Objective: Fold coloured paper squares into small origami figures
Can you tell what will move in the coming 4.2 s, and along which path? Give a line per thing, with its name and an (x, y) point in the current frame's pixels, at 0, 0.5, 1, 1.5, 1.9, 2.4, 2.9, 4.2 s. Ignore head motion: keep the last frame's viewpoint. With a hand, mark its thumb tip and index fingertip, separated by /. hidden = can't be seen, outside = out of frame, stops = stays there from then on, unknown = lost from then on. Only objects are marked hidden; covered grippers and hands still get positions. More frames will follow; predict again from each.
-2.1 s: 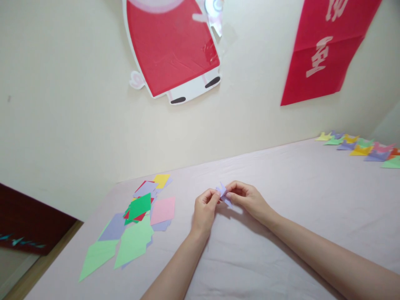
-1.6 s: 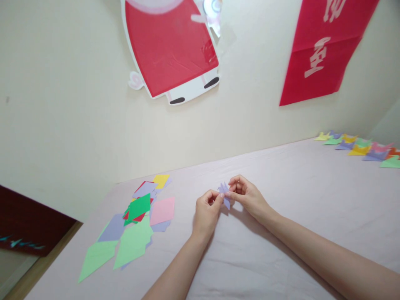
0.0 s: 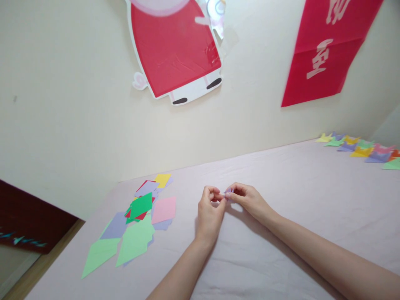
small purple origami figure: (227, 194) (228, 199) (229, 196) (227, 195) (226, 197) (226, 200) (229, 196) outside
left hand: (225, 197)/(219, 194) (234, 203)/(232, 213) (231, 198)/(238, 208) (233, 201)/(234, 206) (233, 204)/(234, 208) (226, 204)/(231, 208) (229, 202)/(234, 208) (232, 201)/(236, 204)
right hand: (224, 195)/(228, 196) (227, 193)/(231, 201) (229, 189)/(230, 198) (230, 187)/(233, 197) (230, 190)/(230, 199) (229, 198)/(230, 201) (234, 199)/(233, 204) outside

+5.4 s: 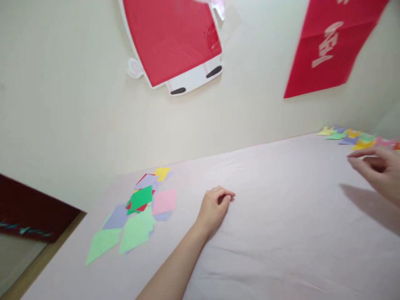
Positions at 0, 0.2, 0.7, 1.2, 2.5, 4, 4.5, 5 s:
light green paper square: (137, 230) (137, 230) (137, 230) (141, 226) (230, 217) (229, 208) (228, 207) (230, 205)
pink paper square: (164, 202) (164, 202) (164, 202) (164, 202) (159, 205) (159, 211) stops
left hand: (229, 196)/(236, 198) (226, 198)/(233, 198) (150, 223)/(147, 209) (144, 234)/(142, 224) (200, 222)/(186, 202) (242, 249)/(234, 217) (254, 249)/(238, 215) (252, 247)/(237, 216)
right hand: (350, 159)/(352, 157) (251, 184)/(251, 187) (225, 198)/(220, 195) (226, 198)/(220, 194) (247, 221)/(238, 231) (234, 202)/(233, 206) (234, 201)/(234, 206) (240, 202)/(238, 205)

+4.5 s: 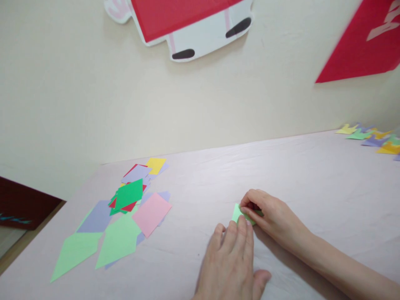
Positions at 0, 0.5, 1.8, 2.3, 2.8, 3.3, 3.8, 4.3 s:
light green paper square: (241, 215) (244, 214) (246, 215) (247, 215) (245, 219) (245, 223) (257, 221) (255, 227)
left hand: (273, 270)/(251, 224) (271, 268)/(250, 226) (266, 264)/(251, 227) (272, 268)/(257, 227) (241, 265)/(231, 238) (233, 253)/(234, 213) (260, 274)/(249, 221) (269, 264)/(250, 221)
right hand: (246, 206)/(246, 212) (254, 207)/(251, 212) (276, 218)/(257, 202) (259, 216)/(251, 209) (262, 217)/(250, 208) (257, 227)/(248, 218) (264, 208)/(257, 220) (257, 207)/(247, 212)

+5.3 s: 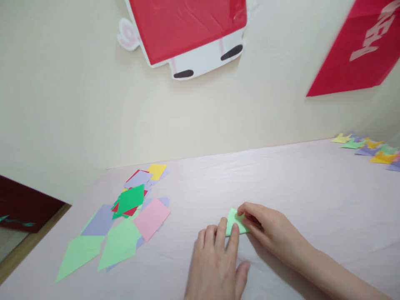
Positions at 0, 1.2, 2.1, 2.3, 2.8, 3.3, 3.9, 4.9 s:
light green paper square: (236, 222) (238, 222) (240, 223) (241, 222) (235, 224) (238, 224) (235, 231) (232, 226)
left hand: (246, 260)/(237, 227) (251, 271)/(237, 234) (253, 274)/(242, 232) (260, 274)/(245, 231) (230, 276)/(219, 242) (233, 245)/(230, 219) (227, 241)/(219, 205) (224, 251)/(222, 232)
right hand: (246, 218)/(241, 221) (245, 229)/(239, 221) (269, 226)/(243, 218) (254, 227)/(244, 218) (255, 226)/(245, 220) (250, 231)/(240, 217) (253, 232)/(232, 210) (240, 219)/(245, 226)

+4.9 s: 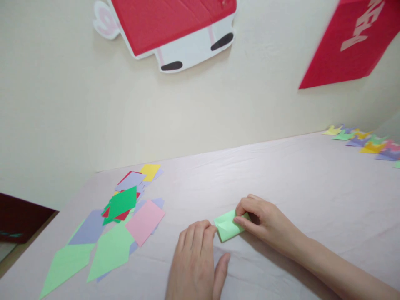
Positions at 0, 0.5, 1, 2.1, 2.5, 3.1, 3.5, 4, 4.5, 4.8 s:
light green paper square: (229, 225) (229, 221) (229, 220) (230, 221) (230, 219) (233, 220) (233, 220) (230, 223) (240, 225) (245, 232)
left hand: (221, 251)/(219, 231) (256, 291)/(235, 229) (257, 290)/(235, 229) (256, 291)/(236, 230) (256, 290)/(235, 231) (257, 294)/(233, 239) (260, 292)/(240, 236) (234, 282)/(218, 252) (229, 229)/(235, 209) (231, 224)/(246, 210)
right hand: (237, 217)/(242, 224) (233, 210)/(234, 216) (230, 209)/(234, 215) (236, 207)/(232, 212) (236, 216)/(230, 215) (249, 225)/(229, 215) (245, 224)/(230, 215) (245, 228)/(233, 215) (255, 235)/(245, 223) (259, 247)/(238, 228)

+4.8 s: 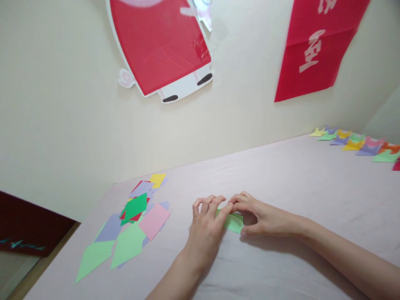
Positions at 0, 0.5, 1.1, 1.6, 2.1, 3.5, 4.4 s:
light green paper square: (233, 222) (228, 233) (230, 228) (228, 223) (229, 230) (229, 229) (230, 226)
left hand: (222, 216)/(233, 204) (218, 232)/(224, 237) (221, 241)/(225, 248) (243, 271)/(225, 232) (238, 250)/(235, 244) (237, 251)/(236, 243) (237, 256)/(235, 239)
right hand: (244, 233)/(227, 219) (253, 229)/(227, 238) (243, 236)/(242, 240) (231, 221)/(222, 218) (228, 221)/(226, 227) (231, 224)/(226, 227) (241, 228)/(223, 214)

